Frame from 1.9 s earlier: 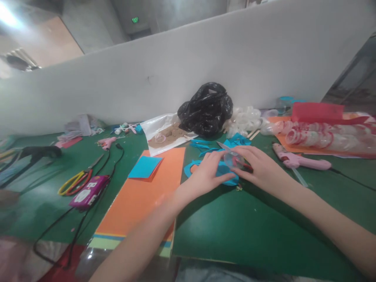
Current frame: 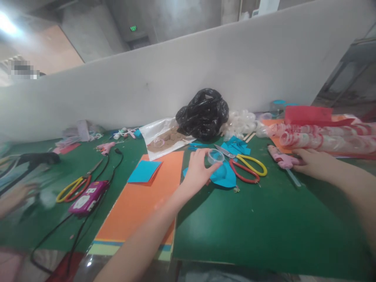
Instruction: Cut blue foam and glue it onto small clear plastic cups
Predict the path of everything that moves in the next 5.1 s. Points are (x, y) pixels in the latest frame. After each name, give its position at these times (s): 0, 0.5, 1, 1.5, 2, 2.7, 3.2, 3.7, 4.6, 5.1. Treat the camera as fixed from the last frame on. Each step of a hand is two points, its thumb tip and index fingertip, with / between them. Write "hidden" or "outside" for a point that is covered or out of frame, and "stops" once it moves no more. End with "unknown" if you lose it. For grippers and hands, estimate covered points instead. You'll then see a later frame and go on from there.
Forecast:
small clear plastic cup: (215, 158) (214, 158) (216, 155) (219, 154) (221, 154) (222, 155) (222, 154) (221, 154) (222, 154) (218, 152)
pink hot glue gun: (284, 160) (284, 153) (279, 140) (265, 148) (258, 152) (259, 152) (259, 152) (259, 151) (260, 152) (263, 149)
right hand: (289, 163)/(288, 157) (287, 154)/(286, 148) (265, 149)/(270, 157) (249, 156)/(256, 169) (245, 161)/(259, 177) (245, 162)/(260, 180) (246, 161)/(260, 180) (246, 162)/(262, 181) (245, 160)/(266, 182) (250, 158)/(253, 169)

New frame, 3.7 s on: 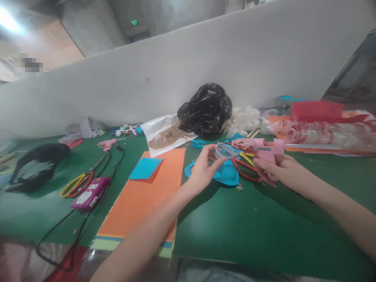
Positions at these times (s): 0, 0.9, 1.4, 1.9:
small clear plastic cup: (224, 152) (224, 151) (220, 149) (215, 145)
left hand: (226, 158)/(220, 148) (224, 158)/(220, 149) (222, 155)/(217, 147) (217, 151)/(211, 144)
right hand: (249, 160)/(265, 180) (249, 158)/(270, 180) (254, 156)/(256, 168) (253, 156)/(263, 172)

